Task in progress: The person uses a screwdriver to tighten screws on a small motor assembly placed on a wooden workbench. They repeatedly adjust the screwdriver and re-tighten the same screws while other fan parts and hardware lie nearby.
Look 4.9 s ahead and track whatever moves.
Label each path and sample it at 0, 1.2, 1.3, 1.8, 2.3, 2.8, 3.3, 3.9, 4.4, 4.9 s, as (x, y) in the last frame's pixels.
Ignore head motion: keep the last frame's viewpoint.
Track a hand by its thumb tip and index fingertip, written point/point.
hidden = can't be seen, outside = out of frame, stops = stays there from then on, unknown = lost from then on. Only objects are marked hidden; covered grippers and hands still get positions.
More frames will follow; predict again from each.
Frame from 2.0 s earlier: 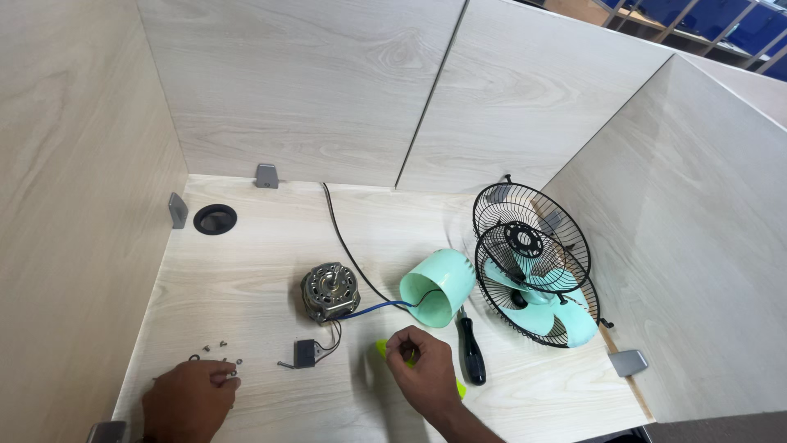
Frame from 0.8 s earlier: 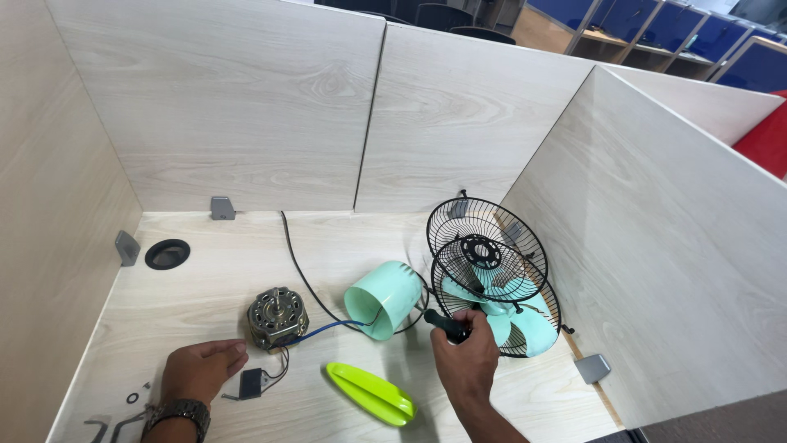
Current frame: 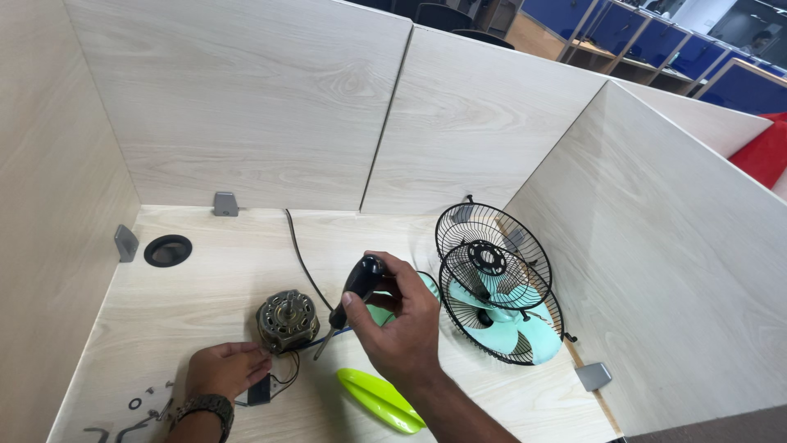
black-handled screwdriver: (353, 292) (336, 269) (335, 270) (333, 270) (330, 270) (318, 266) (302, 288) (305, 283) (312, 272) (312, 281)
left hand: (262, 351)/(260, 350) (273, 359)/(268, 360) (273, 358)/(266, 357) (266, 342)/(269, 353) (278, 322)/(268, 348) (280, 323)/(275, 344) (279, 318)/(274, 342) (280, 319)/(276, 342) (281, 323)/(277, 341) (281, 320)/(281, 337)
right hand: (348, 298)/(366, 260) (326, 275)/(345, 250) (325, 275)/(344, 250) (322, 277)/(342, 251) (320, 278)/(340, 252) (309, 277)/(324, 239) (295, 302)/(305, 262) (296, 299)/(306, 260) (303, 283)/(315, 247) (303, 294)/(314, 257)

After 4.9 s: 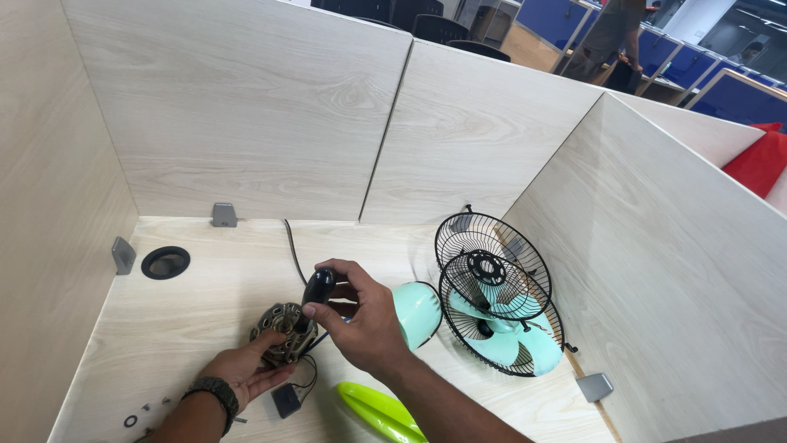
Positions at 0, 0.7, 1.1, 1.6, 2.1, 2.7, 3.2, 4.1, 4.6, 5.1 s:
black-handled screwdriver: (315, 297) (319, 297) (315, 298) (295, 307) (302, 301) (297, 304) (292, 304) (287, 305) (297, 305) (297, 305)
right hand: (305, 310)/(316, 272) (311, 310)/(320, 270) (306, 313)/(315, 273) (285, 319)/(284, 273) (288, 305)/(288, 264) (282, 313)/(283, 280) (279, 313)/(278, 283) (271, 315)/(268, 282) (295, 316)/(283, 280) (296, 318)/(285, 281)

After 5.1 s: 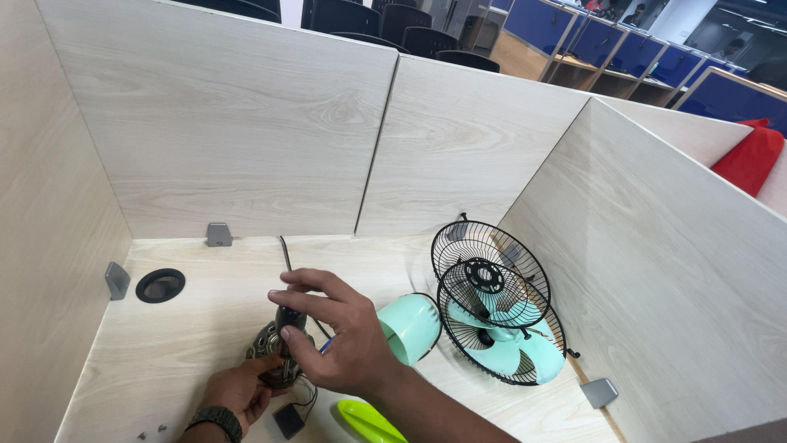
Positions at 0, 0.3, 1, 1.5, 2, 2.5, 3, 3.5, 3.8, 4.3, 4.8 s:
black-handled screwdriver: (289, 325) (290, 324) (286, 319) (283, 321) (285, 317) (281, 318) (283, 320) (276, 323) (283, 320) (296, 312) (311, 332)
metal fan motor assembly: (275, 356) (277, 355) (278, 354) (278, 352) (278, 352) (277, 351) (278, 353) (277, 355) (276, 355) (282, 350) (295, 363)
left hand: (275, 356)/(276, 369) (277, 355)/(274, 369) (279, 354)/(275, 366) (279, 355)/(275, 365) (280, 353)/(274, 368) (279, 351)/(276, 364) (279, 354)/(280, 369) (277, 352)/(277, 368) (278, 351)/(277, 362) (285, 347)/(285, 357) (297, 363)/(293, 374)
right hand: (289, 338)/(276, 301) (274, 335)/(271, 300) (269, 331)/(271, 295) (276, 327)/(262, 295) (270, 325)/(266, 293) (271, 328)/(259, 295) (267, 334)/(258, 298) (261, 336)/(249, 303) (275, 332)/(254, 297) (281, 326)/(270, 290) (298, 347)/(284, 314)

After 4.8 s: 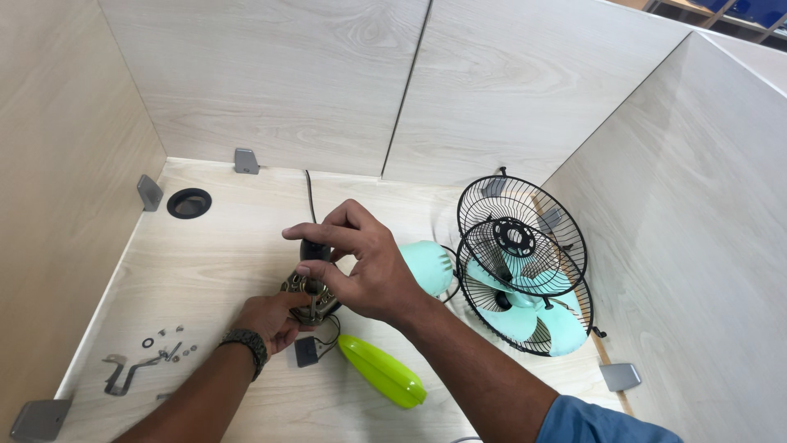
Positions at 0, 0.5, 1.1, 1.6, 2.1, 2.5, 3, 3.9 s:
black-handled screwdriver: (314, 260) (317, 292) (338, 302) (362, 302) (349, 292) (355, 292) (361, 295) (359, 297)
metal fan motor assembly: (310, 294) (310, 319) (324, 321) (331, 321) stops
left hand: (311, 294)/(307, 304) (306, 316)/(305, 328) (323, 323)/(322, 332) (327, 321)/(328, 329) (326, 320)/(329, 330) (330, 318)/(330, 328) stops
right hand: (299, 273)/(286, 236) (303, 311)/(288, 266) (337, 315)/(318, 263) (360, 313)/(338, 268) (337, 309)/(327, 270) (340, 306)/(331, 269) (358, 312)/(340, 269) (349, 315)/(336, 259)

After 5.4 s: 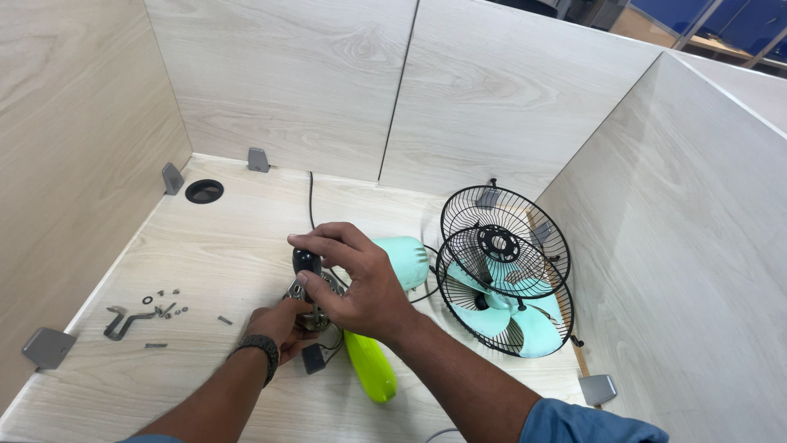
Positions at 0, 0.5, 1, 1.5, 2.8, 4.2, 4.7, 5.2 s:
right hand: (301, 280)/(291, 241) (305, 270)/(291, 231) (305, 269)/(297, 242) (304, 270)/(302, 238) (328, 271)/(305, 240) (307, 274)/(301, 244) (308, 273)/(314, 241) (309, 273)/(311, 242)

